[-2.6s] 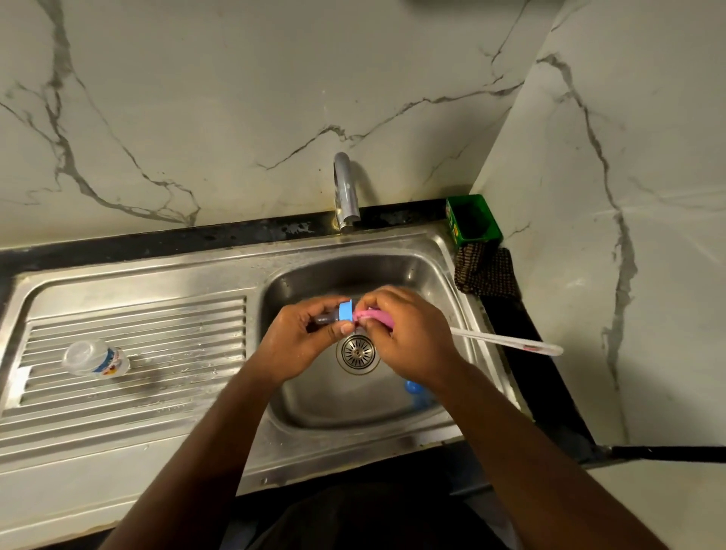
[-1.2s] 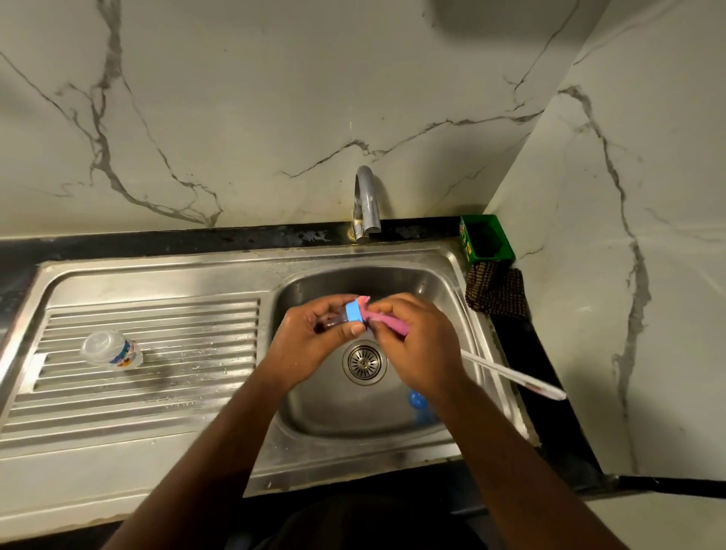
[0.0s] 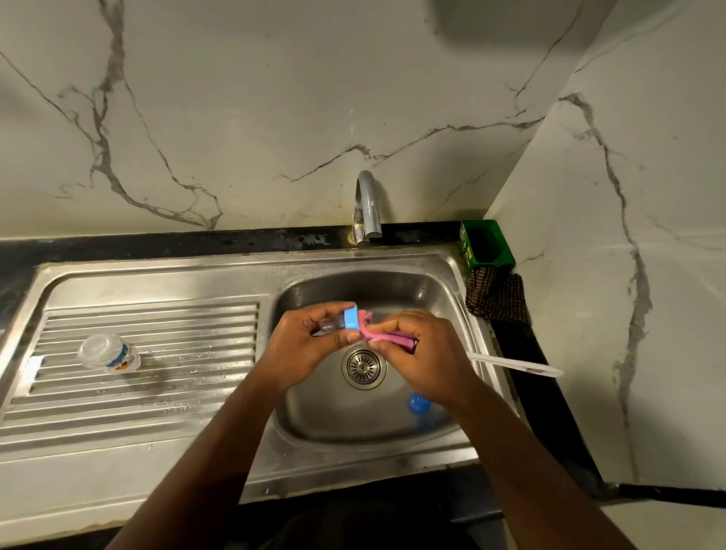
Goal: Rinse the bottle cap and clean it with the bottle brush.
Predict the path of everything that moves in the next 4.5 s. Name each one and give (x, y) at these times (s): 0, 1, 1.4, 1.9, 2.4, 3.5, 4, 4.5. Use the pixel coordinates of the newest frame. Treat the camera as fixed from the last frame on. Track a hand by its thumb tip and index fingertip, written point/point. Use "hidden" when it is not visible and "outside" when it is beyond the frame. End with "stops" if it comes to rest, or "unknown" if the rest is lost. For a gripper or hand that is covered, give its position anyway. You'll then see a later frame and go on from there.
pink sponge bottle brush with white handle: (397, 339) (379, 312) (395, 304) (402, 318) (401, 308) (389, 311) (393, 298) (391, 317)
blue bottle ring with clear nipple: (349, 319) (360, 325) (369, 316) (370, 321) (366, 311) (355, 315) (360, 307) (352, 306)
left hand: (360, 337)/(359, 307) (351, 315)/(350, 329) (366, 334)/(361, 335) (365, 339)/(360, 337) (367, 323)/(365, 322) (349, 326)/(355, 318) (351, 324)/(357, 309) (346, 316)/(352, 311)
right hand: (376, 340)/(374, 325) (386, 310)/(383, 284) (389, 302)/(391, 283) (389, 313)/(391, 294) (395, 312)/(400, 290) (370, 305)/(370, 287) (382, 295)/(386, 289) (378, 309)/(383, 290)

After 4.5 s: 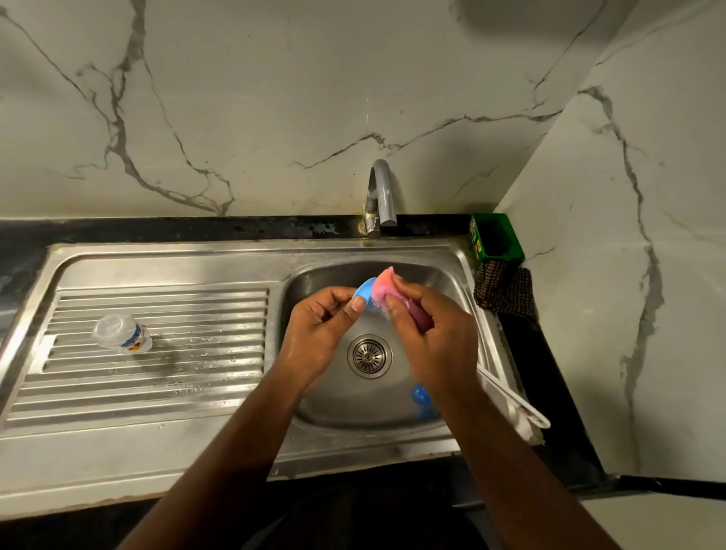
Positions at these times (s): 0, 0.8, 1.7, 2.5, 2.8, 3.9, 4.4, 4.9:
pink sponge bottle brush with white handle: (406, 304) (407, 321) (406, 289) (412, 304) (411, 313) (405, 299) (401, 308) (401, 306)
blue bottle ring with clear nipple: (366, 293) (368, 315) (378, 303) (376, 304) (366, 300) (377, 310) (359, 302) (357, 296)
left hand: (360, 302)/(366, 298) (371, 309)/(376, 310) (371, 316)/(377, 307) (367, 314)/(373, 304) (364, 312)/(371, 298) (369, 318)/(374, 319) (365, 308)/(364, 311) (356, 307)/(359, 306)
right hand: (393, 296)/(398, 277) (390, 309)/(388, 284) (407, 293)/(404, 272) (403, 299)/(401, 275) (397, 302)/(389, 280) (404, 294)/(397, 276) (385, 297)/(382, 274) (384, 300)/(383, 276)

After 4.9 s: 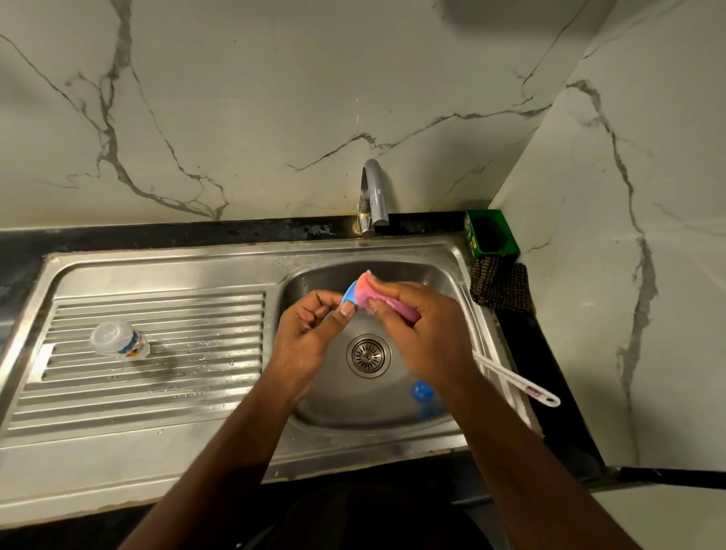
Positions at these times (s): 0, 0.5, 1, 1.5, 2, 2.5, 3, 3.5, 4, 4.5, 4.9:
pink sponge bottle brush with white handle: (394, 304) (399, 307) (392, 307) (401, 295) (402, 304) (408, 305) (389, 308) (375, 328) (407, 306) (413, 299) (411, 299)
blue bottle ring with clear nipple: (351, 295) (368, 297) (352, 303) (359, 297) (360, 289) (356, 298) (360, 305) (357, 292) (368, 312) (371, 299) (371, 291)
left hand: (350, 306)/(353, 305) (354, 309)/(360, 305) (350, 306)/(361, 306) (354, 306)/(363, 297) (350, 300)/(360, 294) (347, 299)/(353, 301) (365, 312)/(370, 313) (352, 301)/(359, 298) (355, 308)/(368, 308) (359, 297)/(377, 294) (365, 292)/(380, 288)
right hand: (377, 298)/(376, 275) (375, 305)/(371, 287) (375, 301)/(370, 278) (384, 292)/(382, 268) (383, 298)/(384, 279) (391, 296)/(396, 293) (376, 306)/(376, 288) (366, 325)/(361, 301) (393, 305)/(386, 284) (392, 298)/(391, 276) (392, 294)/(390, 278)

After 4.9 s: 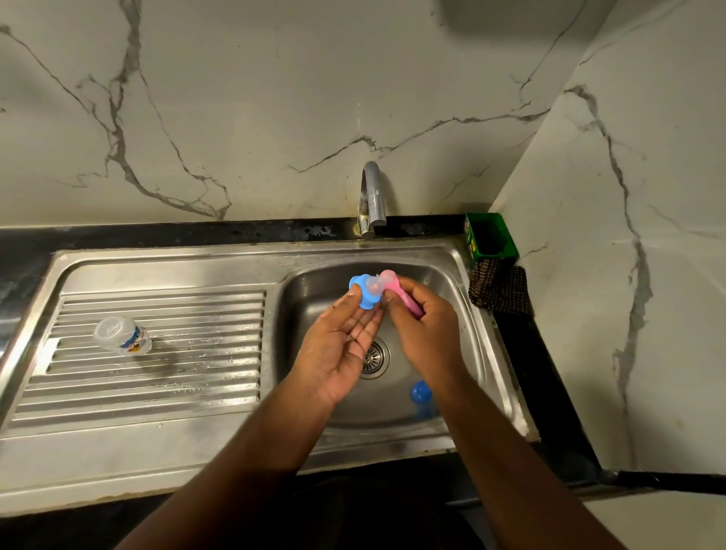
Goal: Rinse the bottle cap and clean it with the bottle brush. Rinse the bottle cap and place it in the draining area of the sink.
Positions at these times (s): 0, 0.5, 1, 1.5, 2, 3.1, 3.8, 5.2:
pink sponge bottle brush with white handle: (406, 298) (403, 310) (406, 308) (399, 330) (404, 316) (419, 343) (519, 336) (528, 348)
blue bottle ring with clear nipple: (366, 290) (367, 304) (377, 317) (364, 311) (363, 310) (394, 347) (401, 342) (372, 271)
left hand: (360, 291)/(376, 288) (356, 290)/(371, 298) (373, 299)/(382, 304) (358, 299)/(376, 303) (352, 301)/(367, 298) (418, 357)/(394, 337) (409, 359)/(402, 334) (364, 222)/(366, 229)
right hand: (388, 293)/(386, 277) (388, 304)/(386, 283) (395, 306)/(393, 277) (388, 324)/(381, 299) (392, 314)/(392, 291) (415, 344)/(406, 315) (519, 350)/(520, 324) (356, 274)/(365, 266)

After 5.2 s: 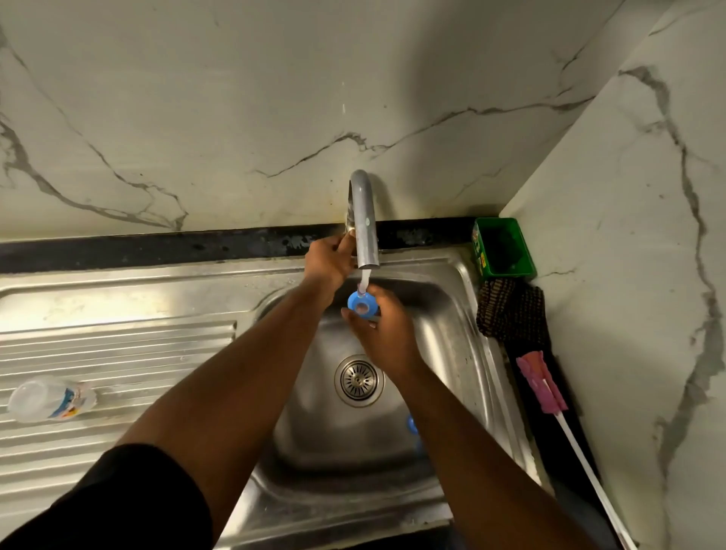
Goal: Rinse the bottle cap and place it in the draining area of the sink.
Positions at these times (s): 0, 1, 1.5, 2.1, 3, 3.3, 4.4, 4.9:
blue bottle ring with clear nipple: (363, 305) (343, 298) (350, 303) (348, 296) (372, 314) (392, 326) (363, 419) (356, 440)
left hand: (353, 241)/(356, 249) (328, 280)/(353, 303) (353, 316)/(352, 302) (355, 312)/(347, 285) (375, 260)/(376, 251) (373, 263)/(352, 238) (295, 486)/(264, 435) (271, 490)/(224, 443)
right hand: (343, 311)/(354, 298) (332, 296)/(330, 298) (354, 287)/(353, 289) (361, 304)/(350, 292) (352, 323)/(383, 299) (379, 333)/(399, 312) (359, 438)/(366, 419) (350, 464)/(359, 432)

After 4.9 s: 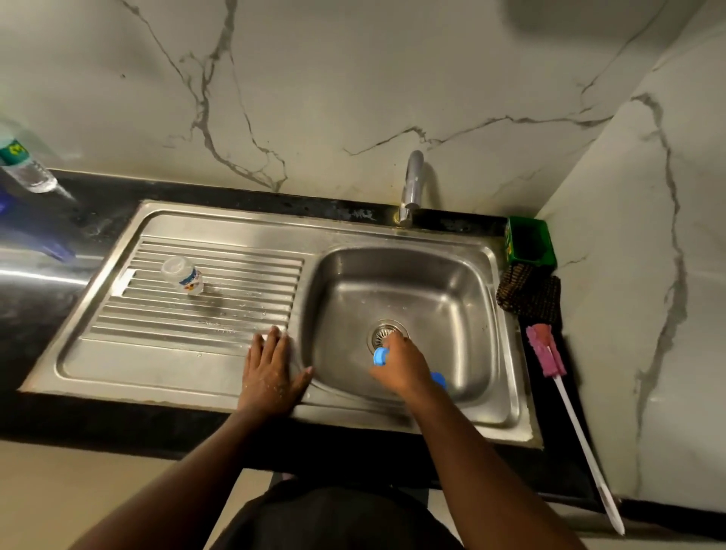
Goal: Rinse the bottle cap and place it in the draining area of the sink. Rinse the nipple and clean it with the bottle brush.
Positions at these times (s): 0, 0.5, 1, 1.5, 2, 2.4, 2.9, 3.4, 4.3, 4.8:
blue bottle ring with clear nipple: (380, 356) (242, 302) stops
blue dome bottle cap: (438, 380) (438, 380) (438, 380) (431, 384) (396, 369) (406, 297) (399, 265) (403, 249) (404, 238) (398, 242)
left hand: (311, 370)/(282, 335) (248, 352)/(224, 321) (250, 356)/(240, 330) (328, 365)/(322, 368) (326, 369)/(320, 373) (394, 236)/(384, 238) (404, 213)/(395, 218) (400, 226)/(407, 253) (394, 223)/(409, 246) (392, 226)/(406, 255)
right hand: (372, 368)/(383, 349) (244, 310)/(241, 292) (249, 301)/(255, 286) (425, 390)/(435, 374) (391, 371)/(398, 363) (397, 300)/(413, 283) (391, 272)/(402, 255) (400, 254)/(400, 252) (397, 241)/(395, 247) (397, 236)/(403, 239)

